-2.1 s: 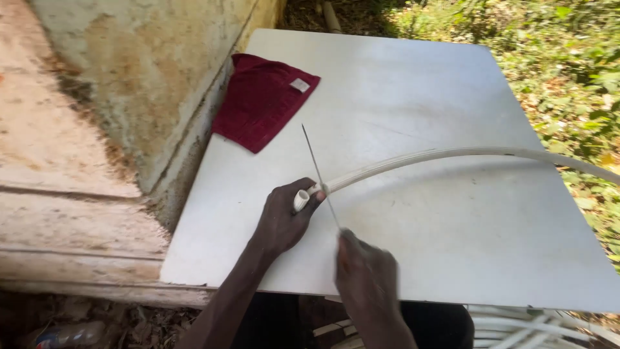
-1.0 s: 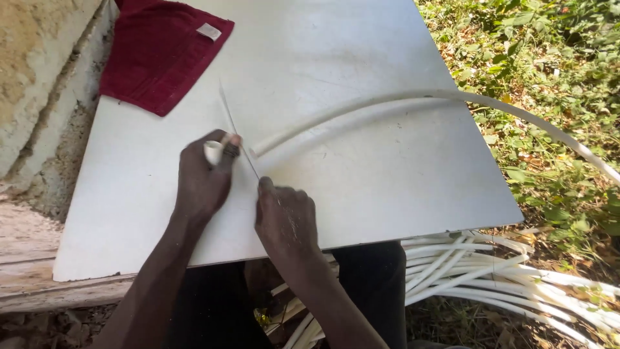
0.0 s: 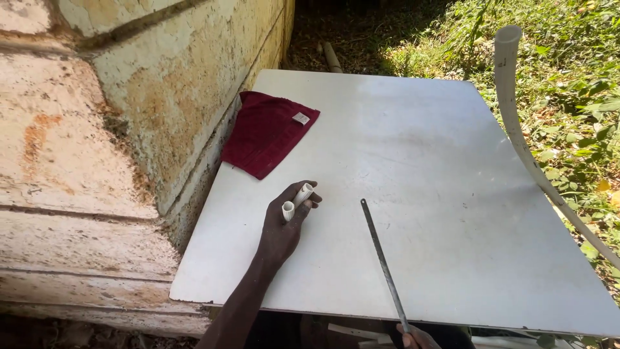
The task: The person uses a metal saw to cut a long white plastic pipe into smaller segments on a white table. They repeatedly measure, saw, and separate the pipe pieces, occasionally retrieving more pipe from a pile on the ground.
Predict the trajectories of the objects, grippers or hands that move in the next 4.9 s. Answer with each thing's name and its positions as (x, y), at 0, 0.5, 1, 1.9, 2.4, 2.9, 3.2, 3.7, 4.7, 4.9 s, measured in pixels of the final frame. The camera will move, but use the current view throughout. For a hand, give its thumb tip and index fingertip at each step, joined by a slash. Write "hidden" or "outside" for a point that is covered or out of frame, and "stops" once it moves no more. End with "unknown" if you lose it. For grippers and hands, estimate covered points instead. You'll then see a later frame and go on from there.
metal hacksaw blade: hidden hidden (432, 296) hidden hidden (447, 237) (323, 158) (305, 174) stops
long white plastic pipe: (531, 165) (531, 165) (531, 165) (531, 165) outside (543, 184) (493, 187) (445, 187) (437, 191) (429, 193)
short white pipe piece: (288, 210) (316, 231) outside (507, 276) (580, 110) (410, 191) (349, 220) (329, 224) (311, 222) (320, 221)
short white pipe piece: (303, 195) (331, 210) outside hidden hidden hidden hidden hidden hidden hidden
left hand: (307, 201)/(315, 186) (326, 203)/(353, 187) outside (538, 283)/(537, 274) (537, 116)/(561, 82) (352, 205)/(350, 204) (341, 222)/(341, 211) (336, 230)/(334, 209) (314, 225)/(315, 209) (321, 227)/(318, 212)

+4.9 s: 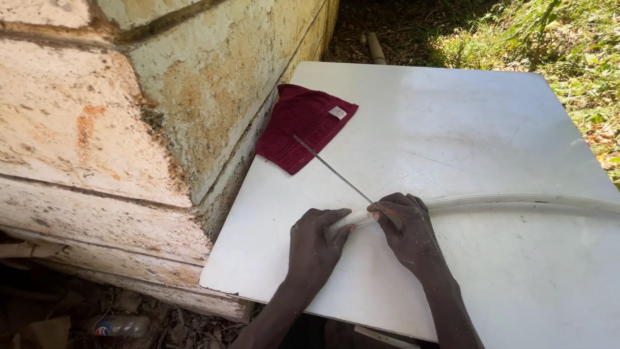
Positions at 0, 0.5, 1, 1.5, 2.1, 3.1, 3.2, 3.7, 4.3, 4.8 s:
metal hacksaw blade: (336, 173) (336, 173) (340, 173) (371, 217) (373, 221) (364, 209) (344, 187) (359, 207) (345, 196) (381, 227)
long white plastic pipe: (480, 199) (478, 202) (480, 204) (487, 198) (475, 192) (456, 191) (457, 189) (459, 189) outside outside
short white pipe piece: (349, 221) (348, 222) (349, 223) (351, 221) (353, 219) (353, 221) (350, 218) (341, 215) outside hidden
left hand: (350, 227)/(348, 211) (349, 230)/(345, 214) (350, 227)/(345, 214) (352, 228)/(349, 213) (350, 226)/(349, 214) (349, 227)/(348, 215) (348, 225)/(347, 215) (347, 218)/(343, 211) outside (380, 263)/(376, 241)
right hand: (375, 213)/(369, 212) (374, 213)/(368, 211) (374, 212)/(368, 210) (412, 277)/(401, 245) (409, 288)/(401, 266) (391, 261)/(387, 264) (381, 237)/(376, 232) (389, 266)/(385, 251) (361, 253)/(362, 228) (410, 292)/(408, 268)

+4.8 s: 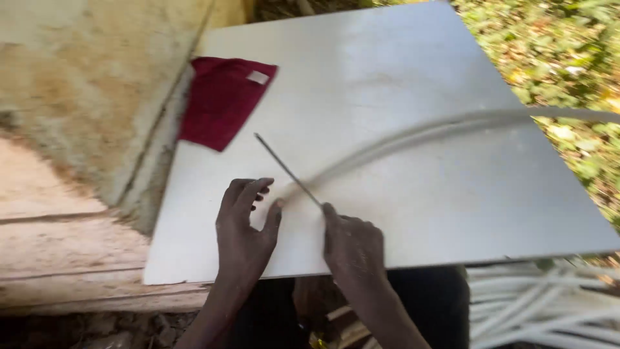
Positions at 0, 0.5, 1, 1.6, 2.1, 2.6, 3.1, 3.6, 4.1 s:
metal hacksaw blade: (290, 173) (273, 155) (264, 139) (258, 123) (267, 133) (256, 118) (269, 132) (256, 118) (258, 122)
long white plastic pipe: (446, 126) (360, 117) (348, 110) (350, 100) (339, 101) (341, 100) (335, 102) (339, 102) (341, 100)
left hand: (284, 204)/(277, 185) (273, 184)/(263, 182) (260, 166)/(261, 170) (265, 149)/(265, 155) stops
right hand: (326, 224)/(323, 203) (315, 208)/(308, 194) (300, 194)/(293, 177) (296, 173)/(290, 159) (297, 180)/(288, 164) (292, 162)/(285, 153) (301, 180)/(297, 170) (301, 179)/(275, 143) (307, 190)/(277, 148)

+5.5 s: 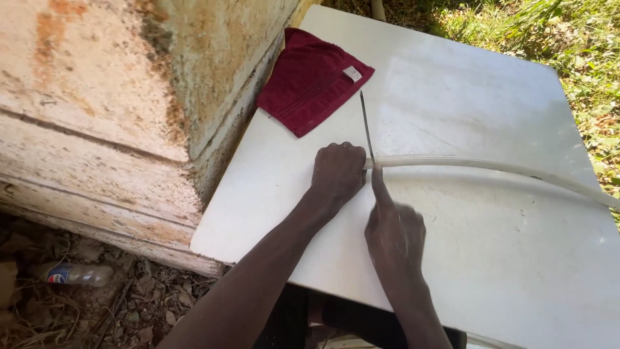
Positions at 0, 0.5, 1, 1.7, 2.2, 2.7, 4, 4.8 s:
metal hacksaw blade: (368, 135) (373, 157) (369, 142) (376, 153) (359, 117) (367, 129) (371, 152) (386, 201)
long white plastic pipe: (484, 164) (465, 162) (468, 165) (465, 162) (468, 161) (473, 163) (473, 166) (477, 163)
right hand: (389, 217)/(379, 173) (396, 246)/(384, 192) (388, 215)/(383, 177) (398, 234)/(383, 184) (384, 201)/(374, 155) (389, 215)/(379, 168) (396, 235)/(384, 188) (407, 277)/(408, 250)

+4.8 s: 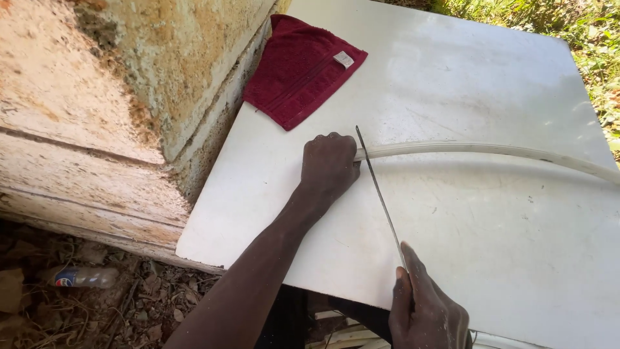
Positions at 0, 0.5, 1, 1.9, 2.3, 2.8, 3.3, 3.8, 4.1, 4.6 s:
metal hacksaw blade: (380, 194) (356, 125) (350, 119) (368, 165) (366, 185) (364, 175) (362, 162) (357, 143) (358, 142) (363, 154)
long white plastic pipe: (480, 147) (495, 149) (490, 150) (479, 147) (475, 144) (484, 146) (484, 147) (486, 145) (495, 148) (489, 141)
right hand: (403, 274)/(405, 244) (379, 187)/(375, 204) (376, 176)/(370, 195) (388, 231)/(391, 249) (381, 260)/(383, 251) (377, 249)/(376, 261) (380, 233)/(376, 244) (369, 211)/(370, 200) (371, 210)/(371, 208) (376, 223)/(373, 222)

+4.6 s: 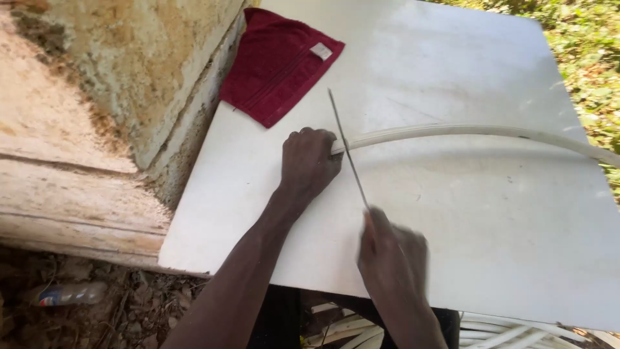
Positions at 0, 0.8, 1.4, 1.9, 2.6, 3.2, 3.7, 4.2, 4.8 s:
metal hacksaw blade: (348, 151) (339, 130) (340, 137) (340, 127) (344, 154) (337, 133) (334, 136) (337, 140) (326, 132)
long white plastic pipe: (470, 130) (475, 136) (485, 139) (506, 140) (478, 135) (480, 132) (485, 126) (474, 123) (476, 127)
short white pipe piece: hidden hidden (334, 162) (341, 164) (336, 154) (335, 155) (327, 149) (329, 143) (323, 145)
left hand: (327, 156)/(321, 160) (326, 161)/(326, 163) (339, 171)/(330, 172) (354, 170)/(349, 160) (340, 161)/(341, 154) (340, 161)/(341, 156) (335, 153)/(324, 154) (335, 145)/(325, 152) (329, 145)/(317, 151)
right hand: (365, 219)/(361, 218) (361, 192)/(357, 210) (366, 192)/(361, 196) (365, 188)/(360, 190) (361, 220)/(362, 213) (356, 196)/(356, 197) (352, 198)/(352, 186) (363, 221)/(351, 185) (353, 210)/(342, 171)

